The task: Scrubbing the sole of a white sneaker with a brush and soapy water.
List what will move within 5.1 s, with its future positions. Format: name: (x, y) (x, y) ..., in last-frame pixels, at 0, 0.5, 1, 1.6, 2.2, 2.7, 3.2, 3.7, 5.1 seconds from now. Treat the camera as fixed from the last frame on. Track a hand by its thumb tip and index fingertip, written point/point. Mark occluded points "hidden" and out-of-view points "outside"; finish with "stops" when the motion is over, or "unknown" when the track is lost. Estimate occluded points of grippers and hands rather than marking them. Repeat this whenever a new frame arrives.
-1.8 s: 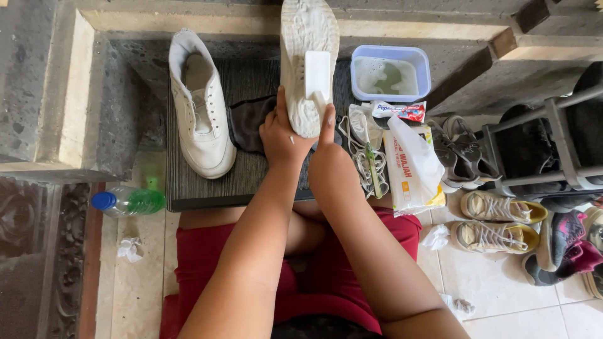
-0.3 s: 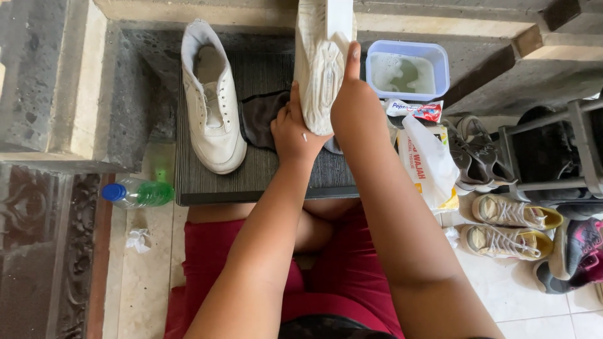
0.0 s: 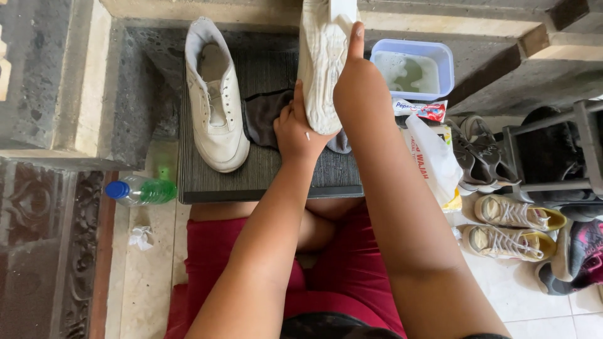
white scrubbing brush: (345, 15) (333, 64) (317, 13) (319, 9) outside (355, 29) (364, 29) (356, 2) outside
left hand: (339, 123)/(296, 84) (332, 119)/(294, 82) (326, 115)/(295, 84) (325, 116)/(296, 84) (338, 119)/(296, 84) stops
right hand: (357, 88)/(367, 26) (354, 144)/(345, 87) (336, 92)/(335, 26) (336, 89)/(337, 24) (372, 72)/(371, 4) (385, 103)/(383, 36) (397, 98)/(396, 34) (422, 51)/outside (416, 36)/outside

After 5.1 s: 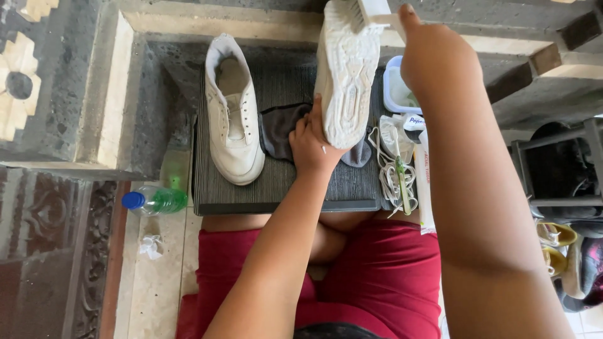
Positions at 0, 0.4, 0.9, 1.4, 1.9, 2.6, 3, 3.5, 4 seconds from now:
white scrubbing brush: (379, 16) (396, 31) (382, 50) (365, 86) (347, 110) (376, 112) (369, 135) (352, 122) (348, 110)
right hand: (440, 61)/(408, 0) (454, 74)/(425, 20) (429, 119)/(416, 56) (403, 152)/(395, 104) (369, 161)/(367, 125) (384, 163)/(389, 130) (385, 184)/(385, 151) (368, 175)/(367, 141) (363, 163)/(362, 130)

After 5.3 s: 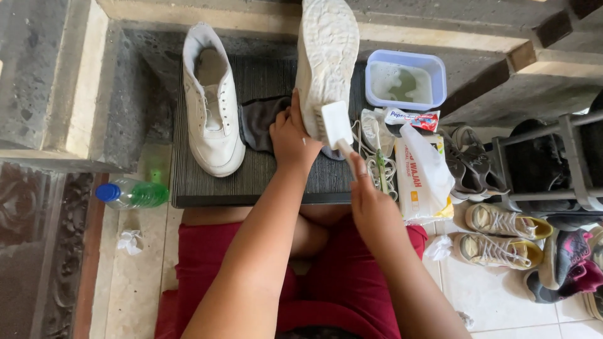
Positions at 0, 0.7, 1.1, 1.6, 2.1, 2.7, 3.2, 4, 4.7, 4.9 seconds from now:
white scrubbing brush: (339, 136) (350, 122) (324, 124) (334, 101) (347, 119) (348, 125) (331, 128) (355, 105) (352, 111) (356, 69)
right hand: (354, 186)/(355, 153) (364, 171)/(366, 140) (338, 179)/(336, 146) (344, 156)/(344, 120) (362, 170)/(361, 138) (364, 173)/(363, 142) (348, 180)/(347, 148) (369, 155)/(371, 123) (366, 161)/(366, 130) (362, 123)/(367, 88)

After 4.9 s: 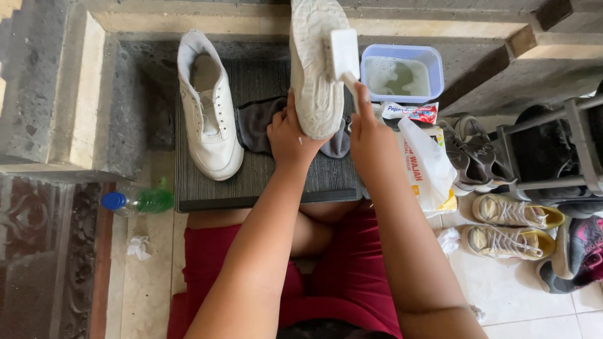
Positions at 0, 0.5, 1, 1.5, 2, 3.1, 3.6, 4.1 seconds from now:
white scrubbing brush: (346, 66) (341, 108) (319, 94) (342, 61) (339, 125) (323, 84) (348, 79) (316, 127)
right hand: (356, 120)/(359, 84) (358, 159)/(355, 127) (333, 150)/(329, 116) (356, 118)/(357, 79) (357, 175)/(356, 142) (332, 143)/(331, 109) (356, 134)/(362, 99) (333, 183)/(329, 148)

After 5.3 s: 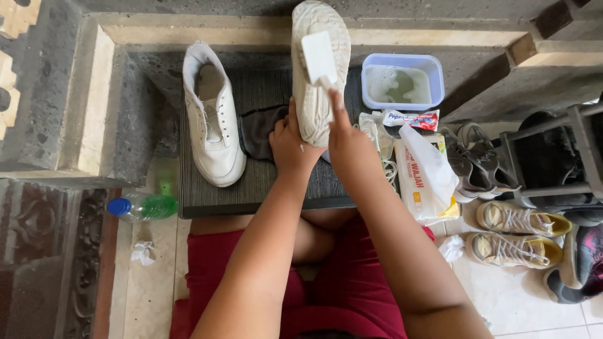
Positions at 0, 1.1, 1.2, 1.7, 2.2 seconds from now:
white scrubbing brush: (322, 70) (340, 118) (340, 96) (332, 137) (341, 100)
right hand: (334, 128)/(333, 91) (353, 172)/(355, 137) (353, 152)/(351, 117) (349, 190)/(346, 155) (347, 156)/(364, 122)

